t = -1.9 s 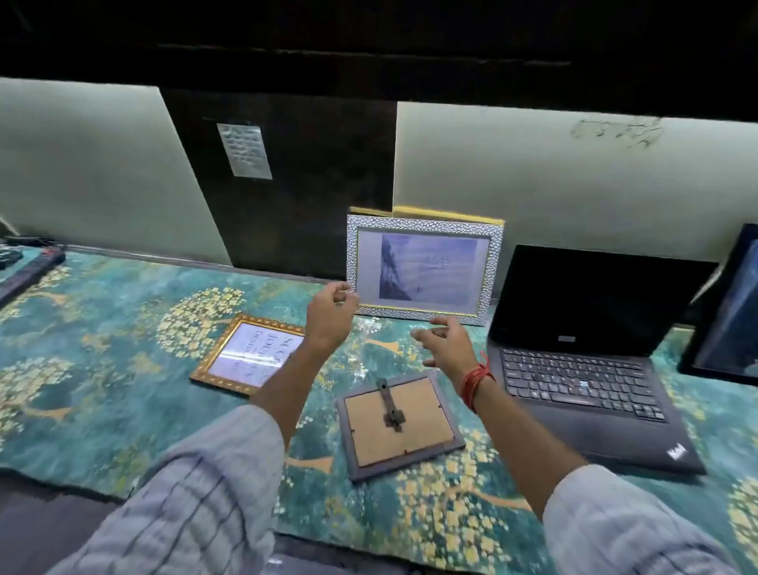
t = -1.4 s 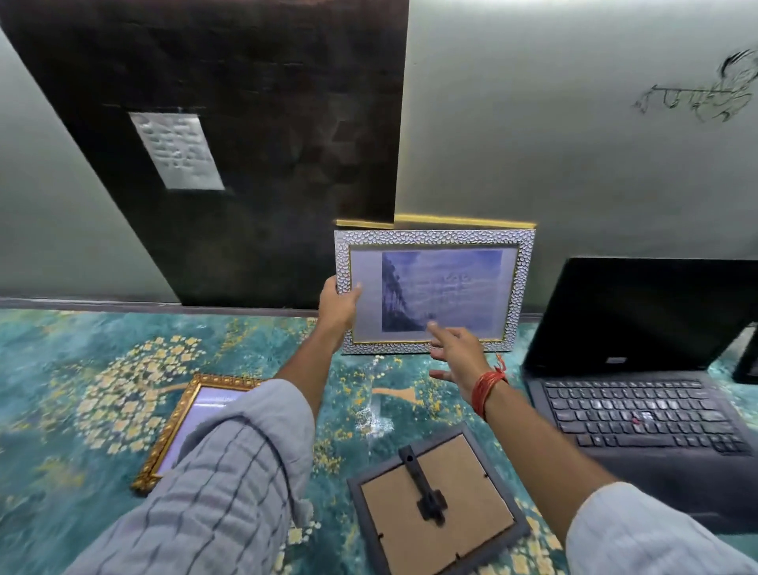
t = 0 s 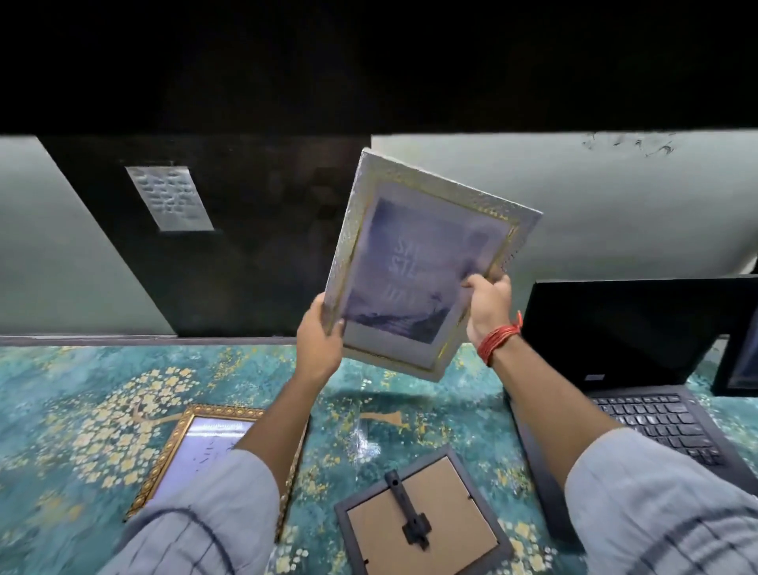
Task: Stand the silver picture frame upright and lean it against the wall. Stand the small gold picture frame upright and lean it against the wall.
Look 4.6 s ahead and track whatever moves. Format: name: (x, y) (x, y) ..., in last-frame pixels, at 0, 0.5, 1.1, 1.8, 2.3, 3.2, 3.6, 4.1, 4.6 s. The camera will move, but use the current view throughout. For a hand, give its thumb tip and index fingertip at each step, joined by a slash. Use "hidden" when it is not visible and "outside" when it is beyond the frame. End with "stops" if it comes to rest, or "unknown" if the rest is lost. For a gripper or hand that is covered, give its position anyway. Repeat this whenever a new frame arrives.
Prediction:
silver picture frame: (420, 267) (421, 292) (423, 288) (426, 283) stops
small gold picture frame: (213, 462) (213, 462) (213, 462) (213, 462) (222, 470) (252, 454) (217, 423) (256, 355) (291, 310)
left hand: (339, 321)/(326, 293) (352, 301)/(351, 282) (359, 310)/(357, 288) (343, 441)/(317, 413) (207, 463)/(151, 455) (195, 479)/(179, 462) (189, 406)/(191, 384) (219, 364)/(221, 348) (253, 323)/(249, 291)
right hand: (462, 282)/(479, 269) (463, 285)/(481, 275) (479, 306)/(481, 284) (399, 415)/(410, 394) (290, 441)/(301, 432) (305, 423)/(319, 419) (232, 370)/(231, 352) (300, 363)/(320, 341) (328, 326)/(339, 320)

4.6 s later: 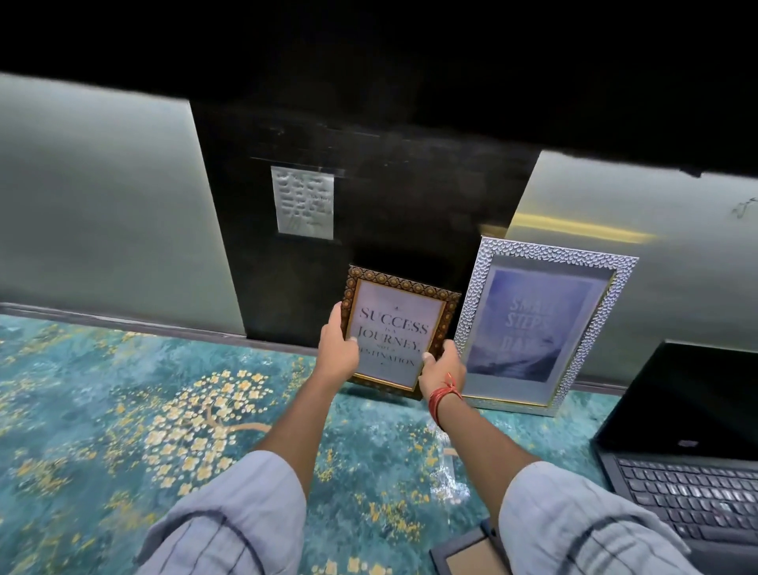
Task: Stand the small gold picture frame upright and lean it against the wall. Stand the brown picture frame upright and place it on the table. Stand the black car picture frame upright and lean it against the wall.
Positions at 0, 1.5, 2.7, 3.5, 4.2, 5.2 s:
brown 'Great Things' picture frame: (471, 557) outside (482, 519) (472, 469) (482, 486) (426, 501)
left hand: (350, 339)/(347, 306) outside/(464, 550) (475, 552)/(484, 531) (464, 501)/(466, 505) (488, 546)/(476, 522) outside
right hand: (430, 354)/(437, 349) outside/(522, 573) (514, 519)/(539, 520) (604, 451)/(586, 460) (601, 489)/(575, 501) outside

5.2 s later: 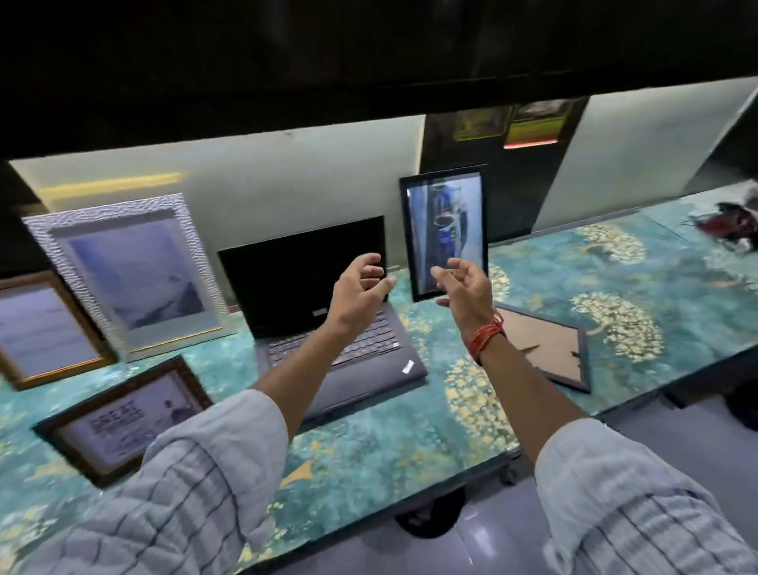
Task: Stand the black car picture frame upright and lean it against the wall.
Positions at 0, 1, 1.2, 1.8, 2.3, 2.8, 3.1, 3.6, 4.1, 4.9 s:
black car picture frame: (445, 232) (458, 222) (454, 226) (465, 221) (484, 224) (480, 207) (468, 224) (444, 232) stops
left hand: (394, 280)/(382, 262) (428, 209)/(402, 213) (416, 214)/(406, 220) (420, 216)/(423, 221) (436, 244)/(443, 244) (421, 243)/(408, 239) (420, 263)/(404, 247) (414, 278)/(401, 255) (421, 281)/(393, 256) (509, 316)/(486, 295)
right hand: (435, 267)/(445, 263) (501, 243)/(496, 235) (502, 240)/(497, 232) (491, 244)/(485, 241) (533, 264)/(538, 268) (534, 213)/(535, 208) (516, 218)/(518, 212) (488, 223)/(488, 210) (489, 222)/(486, 213) (506, 274)/(508, 264)

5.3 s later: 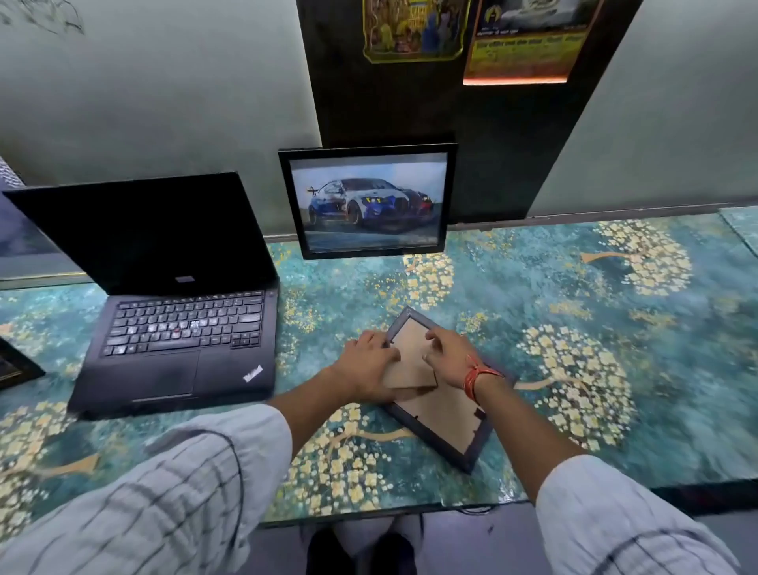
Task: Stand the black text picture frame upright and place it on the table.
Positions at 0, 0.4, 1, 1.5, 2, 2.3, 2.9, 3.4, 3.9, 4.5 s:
black 'Stay Focused' picture frame: (436, 389) (432, 391) (413, 337) (364, 320) (305, 321) (300, 328) (297, 339) (347, 324) (369, 296) (370, 297)
left hand: (402, 394)/(394, 361) (410, 382)/(406, 357) (378, 337)/(388, 339) (361, 337)/(362, 344) (316, 272)/(361, 293) (274, 247)/(309, 271) (283, 267)/(317, 294) (311, 256)/(329, 284) (317, 270)/(335, 289) (337, 270)/(346, 291)
right hand: (428, 354)/(428, 338) (462, 342)/(470, 332) (540, 290)/(475, 300) (476, 271)/(457, 302) (428, 280)/(421, 329) (422, 298)/(388, 321) (356, 347)/(360, 345) (392, 332)/(385, 337) (419, 282)/(403, 293) (426, 293)/(411, 304)

